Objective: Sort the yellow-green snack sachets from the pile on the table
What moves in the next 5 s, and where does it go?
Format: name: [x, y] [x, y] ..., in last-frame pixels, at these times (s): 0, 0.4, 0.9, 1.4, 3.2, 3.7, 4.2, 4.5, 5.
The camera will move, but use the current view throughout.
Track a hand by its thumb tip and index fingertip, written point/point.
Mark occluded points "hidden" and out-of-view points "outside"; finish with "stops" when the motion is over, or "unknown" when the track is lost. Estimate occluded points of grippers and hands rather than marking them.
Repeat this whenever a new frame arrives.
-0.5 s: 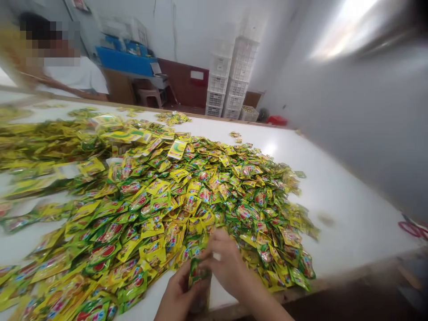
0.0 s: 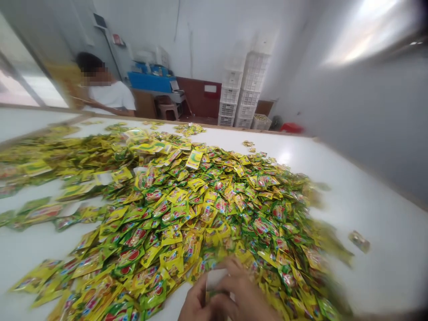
yellow snack pouch with white flap: [215, 290] [220, 298] [217, 304] [216, 304] hidden hidden hidden hidden hidden
yellow snack pouch with white flap: hidden hidden hidden hidden hidden hidden [167, 264] [225, 298] [244, 296]
yellow snack pouch with white flap: hidden hidden hidden hidden hidden hidden [155, 227] [186, 241] [233, 261]
small green snack sachets: hidden hidden hidden hidden hidden hidden [217, 245] [225, 265] [250, 266]
right hand: [216, 293]/[216, 294] [223, 293]/[226, 288] [225, 274]/[219, 279] [219, 287]/[220, 283] unknown

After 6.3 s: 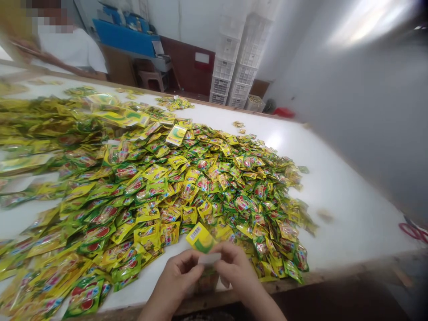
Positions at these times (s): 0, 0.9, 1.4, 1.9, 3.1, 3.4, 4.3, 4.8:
yellow snack pouch with white flap: [207, 275] [205, 276] [192, 274] hidden hidden hidden hidden hidden
yellow snack pouch with white flap: [203, 241] [203, 241] [203, 241] [203, 241] [193, 279] [196, 278] [190, 281] [186, 281]
small green snack sachets: hidden hidden [229, 206] [208, 214] [204, 255] [205, 260] hidden hidden
left hand: [207, 262]/[211, 259] [205, 272]/[213, 264] [187, 274]/[192, 256] [170, 286]/[177, 269] [200, 265]/[204, 249] [206, 272]/[208, 262] [194, 266]/[199, 264] [194, 257]/[197, 247]
right hand: [213, 258]/[210, 254] [216, 250]/[214, 255] [229, 211]/[224, 201] [213, 218]/[202, 211] [207, 252]/[201, 245] [211, 259]/[203, 258] [202, 261]/[202, 258] [202, 250]/[197, 253]

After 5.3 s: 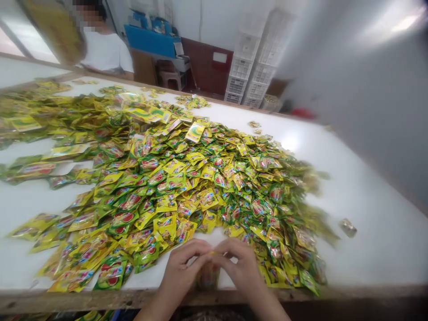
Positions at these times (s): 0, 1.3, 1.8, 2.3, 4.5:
small green snack sachets: hidden [199, 226] [207, 237] [222, 246] [204, 262]
left hand: [210, 256]/[212, 255] [97, 256]/[101, 247] unknown
right hand: [213, 257]/[214, 255] [210, 230]/[203, 231] [218, 243]/[207, 234] [223, 247]/[221, 242] [209, 264]/[201, 251]

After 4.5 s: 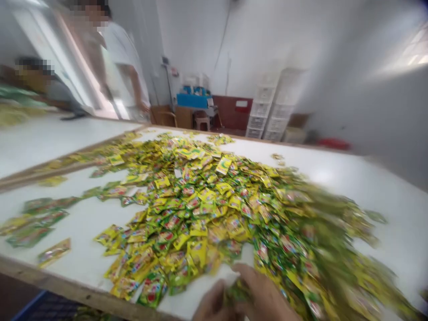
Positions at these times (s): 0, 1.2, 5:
left hand: [238, 294]/[241, 283] [236, 290]/[237, 282] [154, 186]/[151, 185]
right hand: [242, 296]/[235, 277] [245, 288]/[240, 287] unknown

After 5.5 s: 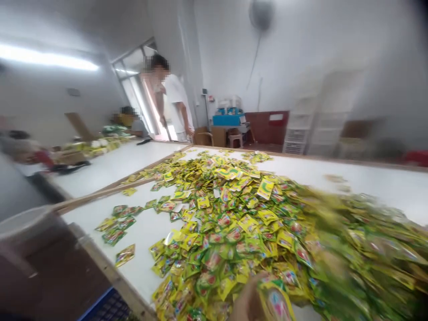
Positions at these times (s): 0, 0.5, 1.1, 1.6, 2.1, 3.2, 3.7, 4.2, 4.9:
yellow snack pouch with white flap: [274, 301] outside outside outside outside outside outside hidden hidden
small green snack sachets: hidden hidden hidden hidden hidden hidden [284, 309] outside hidden
left hand: [275, 318]/[262, 265] outside outside outside outside outside outside unknown

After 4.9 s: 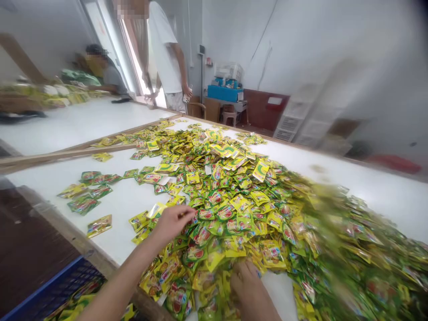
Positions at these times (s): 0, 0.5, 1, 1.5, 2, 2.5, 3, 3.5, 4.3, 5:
yellow snack pouch with white flap: [154, 178] [156, 186] [253, 300] outside outside outside outside outside outside outside
small green snack sachets: hidden hidden [305, 300] outside outside outside hidden hidden hidden hidden
left hand: [196, 213]/[198, 216] [165, 175]/[159, 183] [268, 319]/[258, 286] outside/[289, 307] outside/[284, 312] outside outside outside/[282, 310] outside outside
right hand: [242, 296]/[235, 291] [245, 297]/[236, 285] [302, 293]/[299, 286] outside outside outside/[295, 314] [274, 320]/[279, 320] outside outside outside

